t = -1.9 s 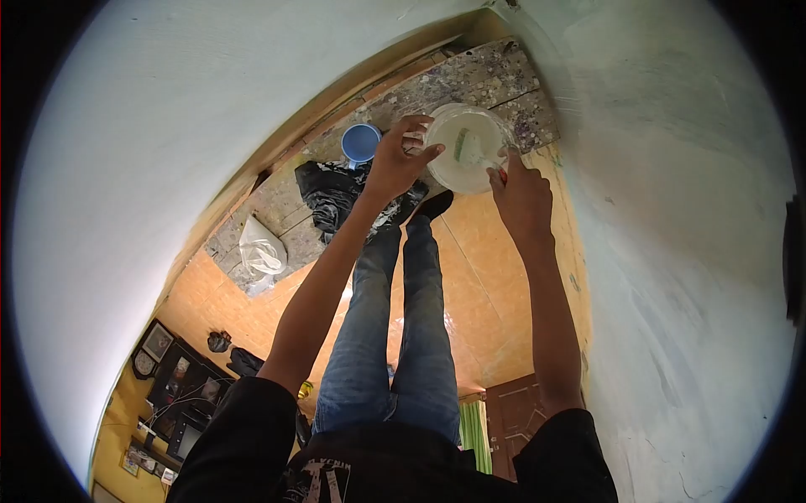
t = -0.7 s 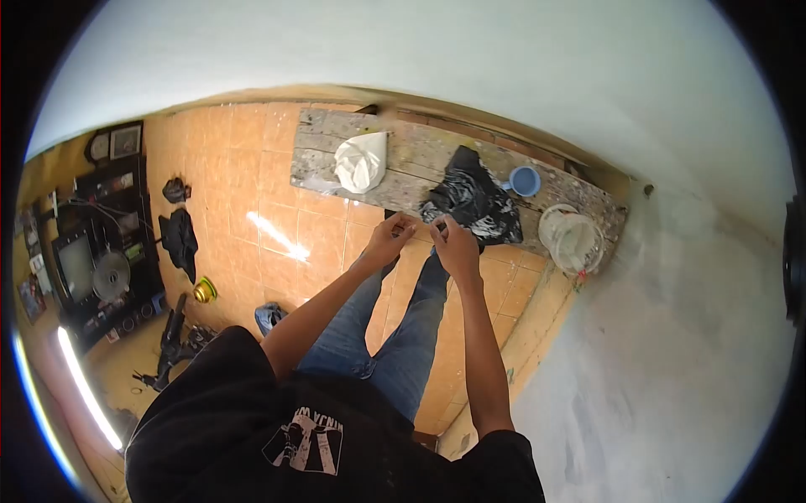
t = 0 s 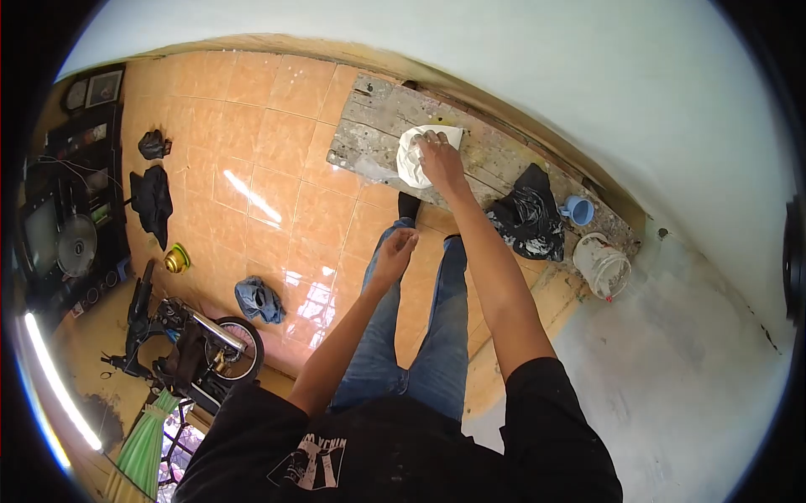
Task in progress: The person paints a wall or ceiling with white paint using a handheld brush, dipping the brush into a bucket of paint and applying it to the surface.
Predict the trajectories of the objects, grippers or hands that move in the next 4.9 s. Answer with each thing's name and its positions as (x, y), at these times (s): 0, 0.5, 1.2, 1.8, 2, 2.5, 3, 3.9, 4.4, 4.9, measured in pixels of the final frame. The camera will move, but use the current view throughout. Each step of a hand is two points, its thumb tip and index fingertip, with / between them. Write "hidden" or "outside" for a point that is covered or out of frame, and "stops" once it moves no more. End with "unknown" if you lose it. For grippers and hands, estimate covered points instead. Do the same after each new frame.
white plastic bag of paint: (422, 155) (422, 156) (450, 187) (573, 342) (565, 324) (556, 308) stops
left hand: (416, 236)/(416, 235) (398, 234)/(398, 232) (452, 210)/(448, 163) (590, 378)/(590, 349) (591, 356)/(584, 324) (591, 331)/(588, 309) (590, 320)/(583, 317) (600, 316)/(595, 306) (602, 316)/(597, 311) (592, 313)/(588, 308)
right hand: (424, 155)/(417, 141) (415, 150)/(414, 142) (457, 209)/(457, 198) (642, 363)/(624, 351) (621, 325)/(610, 324) (613, 299)/(599, 305) (614, 293)/(600, 296) (612, 291)/(594, 296) stops

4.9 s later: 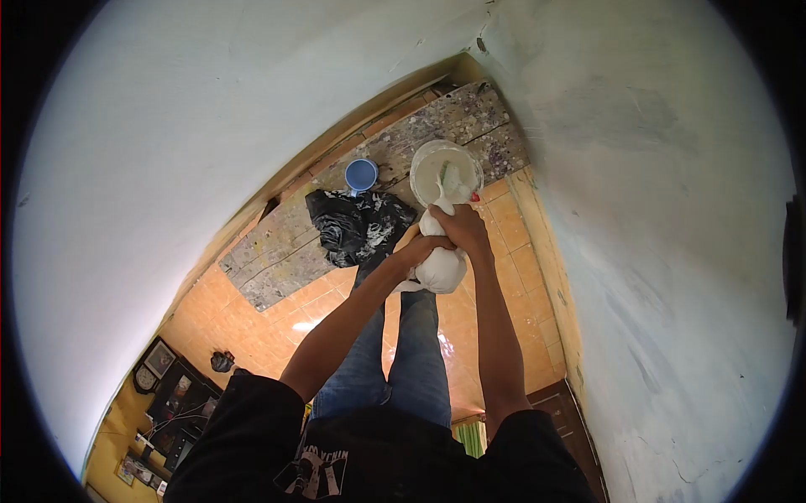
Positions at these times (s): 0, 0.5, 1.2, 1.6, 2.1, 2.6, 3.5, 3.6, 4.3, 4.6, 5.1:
white plastic bag of paint: (440, 260) (440, 262) (440, 264) (441, 264) (441, 265) (440, 264) (440, 259) (440, 260) (437, 262) (437, 262) (433, 234)
left hand: (452, 245)/(458, 236) (453, 249)/(458, 244) (454, 251)/(457, 240) (456, 252)/(458, 239) (458, 251)/(460, 237) (457, 249)/(458, 231) (456, 246)/(458, 230) (456, 247)/(457, 230) (456, 249)/(456, 226) (455, 248)/(452, 223) (450, 245)/(442, 220)

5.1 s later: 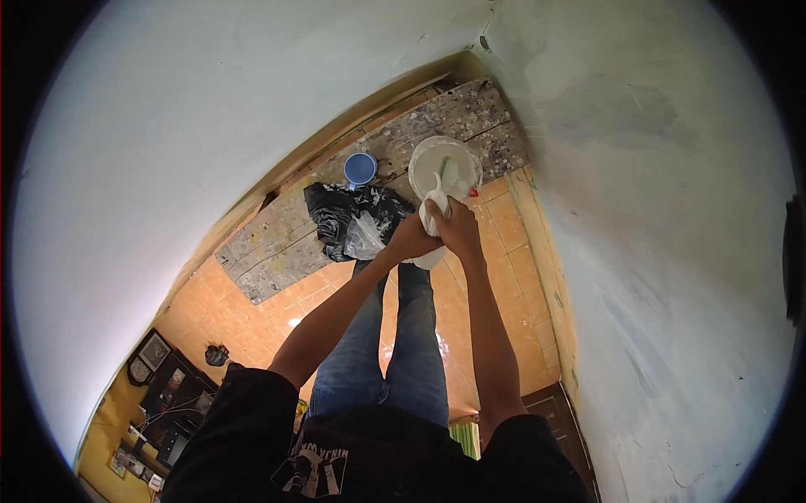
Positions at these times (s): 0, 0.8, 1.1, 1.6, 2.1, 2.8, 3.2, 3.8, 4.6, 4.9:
white plastic bag of paint: (431, 229) (419, 225) (386, 239) (313, 251) (315, 239) (308, 239) (311, 237) (302, 240) stops
left hand: (447, 240)/(439, 215) (433, 235)/(427, 217) (401, 247)/(394, 232) (324, 257)/(302, 237) (318, 249)/(303, 220) (310, 246)/(300, 233) (307, 236)/(299, 226) (338, 253)/(334, 256) (345, 231)/(353, 250) (350, 246)/(347, 255)
right hand: (431, 200)/(439, 204) (428, 232)/(427, 220) (381, 245)/(384, 238) (306, 261)/(322, 253) (315, 240)/(332, 237) (326, 240)/(336, 236) (322, 235)/(330, 233) (356, 265)/(363, 265) (359, 266)/(364, 268) (364, 266)/(370, 268)

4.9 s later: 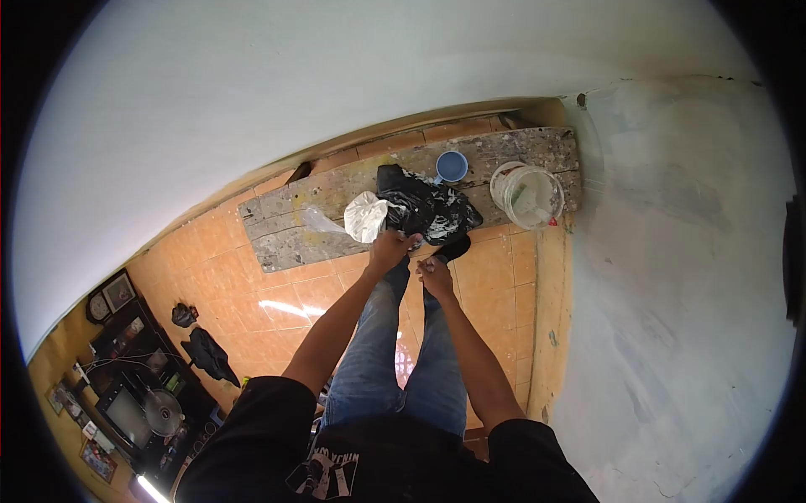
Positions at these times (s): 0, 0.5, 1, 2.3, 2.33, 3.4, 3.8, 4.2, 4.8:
red-handled paint tool: (540, 211) (540, 211) (540, 211) (540, 211) (540, 211) (540, 211) (534, 201) (533, 200) (527, 195)
left hand: (415, 237)/(404, 245) (387, 216)/(377, 211) (377, 216)/(375, 214) (391, 225)/(391, 211) (391, 225)/(390, 211) (499, 203)/(494, 190) (514, 202)/(508, 187) (514, 201)/(511, 185) (503, 201)/(499, 186)
right hand: (417, 261)/(420, 265) (419, 266)/(422, 270) (416, 259)/(419, 264) (417, 263)/(420, 268) (419, 264)/(422, 267) (546, 211)/(557, 209) (535, 207)/(546, 204) (540, 200)/(542, 198) (529, 203)/(535, 195)

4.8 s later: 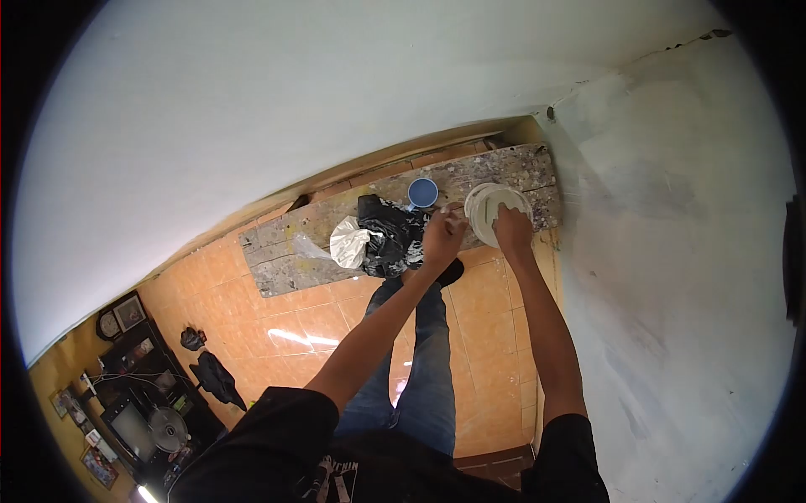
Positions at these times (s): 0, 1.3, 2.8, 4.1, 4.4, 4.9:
white plastic bag of paint: (349, 243) (336, 243) (347, 235) (358, 225) (353, 222) (346, 218)
left hand: (464, 221)/(459, 207) (317, 241)/(315, 241) (336, 241)/(345, 249) (395, 235)/(401, 238) (386, 234)/(387, 236) (357, 234)/(353, 234)

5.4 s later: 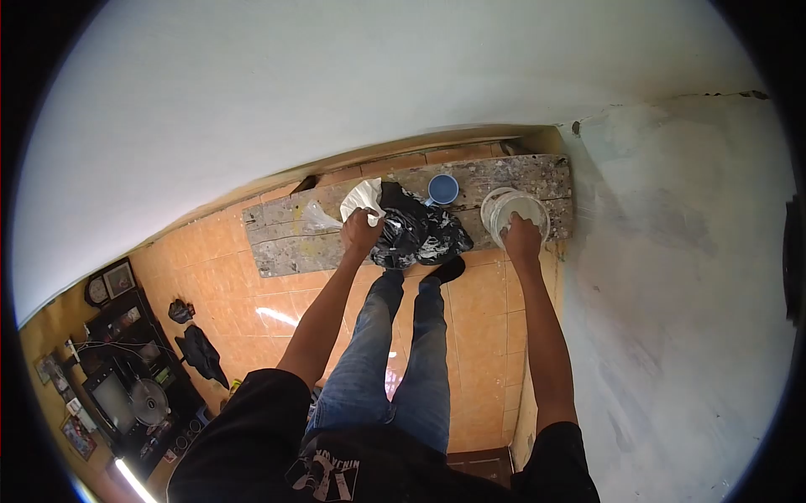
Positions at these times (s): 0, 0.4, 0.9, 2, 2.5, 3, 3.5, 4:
white plastic bag of paint: (361, 201) (363, 203) (339, 224) (351, 224) (361, 225) (371, 213) (374, 212) (380, 213)
left hand: (381, 218)/(374, 214) (368, 223)/(362, 222) (319, 242)/(315, 244) (308, 241)/(306, 257) (350, 237)/(352, 241) (382, 229)/(384, 225) (359, 229)/(365, 223) (403, 236)/(399, 232)

